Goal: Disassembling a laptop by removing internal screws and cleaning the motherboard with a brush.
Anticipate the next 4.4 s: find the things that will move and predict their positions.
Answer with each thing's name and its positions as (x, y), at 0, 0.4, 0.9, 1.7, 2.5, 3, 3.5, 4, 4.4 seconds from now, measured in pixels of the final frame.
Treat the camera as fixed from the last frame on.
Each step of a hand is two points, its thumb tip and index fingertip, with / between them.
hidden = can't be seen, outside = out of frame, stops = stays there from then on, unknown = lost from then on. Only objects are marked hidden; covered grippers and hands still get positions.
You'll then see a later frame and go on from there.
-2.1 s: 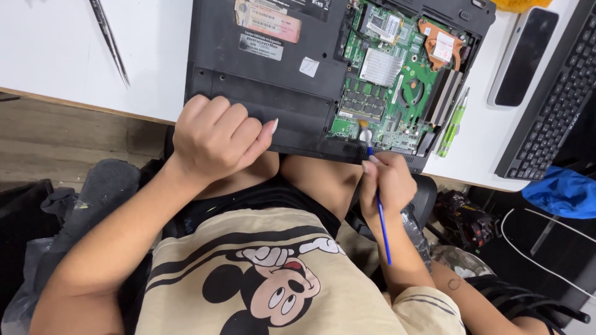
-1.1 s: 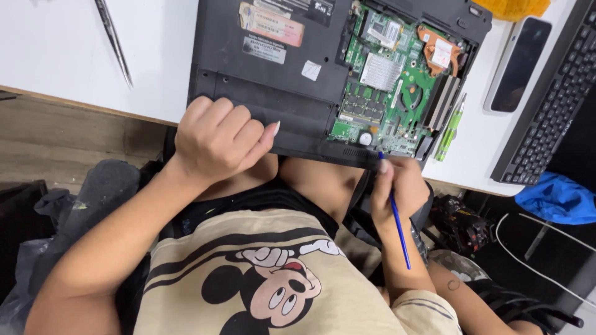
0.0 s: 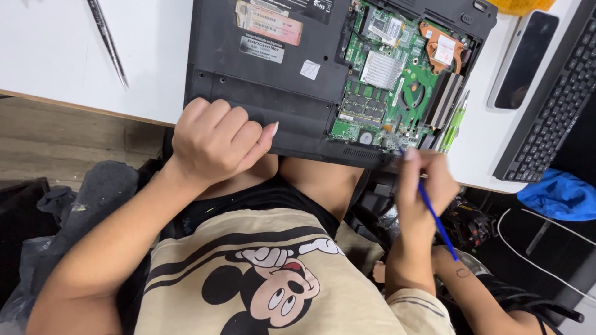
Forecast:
blue-handled paintbrush: (424, 194) (442, 188) (456, 192) (453, 185) (467, 185) (467, 184) (453, 184) (462, 182) (466, 184)
right hand: (404, 150)/(405, 164) (414, 145)/(415, 158) (415, 152)/(418, 166) (416, 146)/(420, 160) (432, 143)/(425, 171) (435, 141)/(423, 166) (423, 141)/(415, 164) (428, 140)/(418, 165) (432, 140)/(420, 174)

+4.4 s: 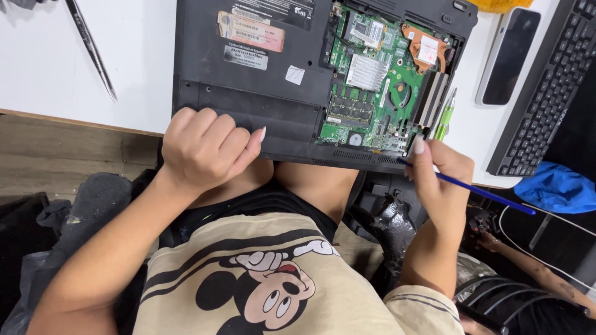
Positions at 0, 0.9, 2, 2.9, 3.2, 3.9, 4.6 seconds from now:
blue-handled paintbrush: (453, 181) (453, 179) (457, 193) (469, 193) (472, 190) (469, 182) (458, 185)
right hand: (417, 140)/(407, 174) (428, 135)/(414, 159) (443, 149)/(425, 174) (455, 152)/(431, 178) (460, 149)/(434, 173) (460, 137)/(431, 161) (449, 138)/(421, 169)

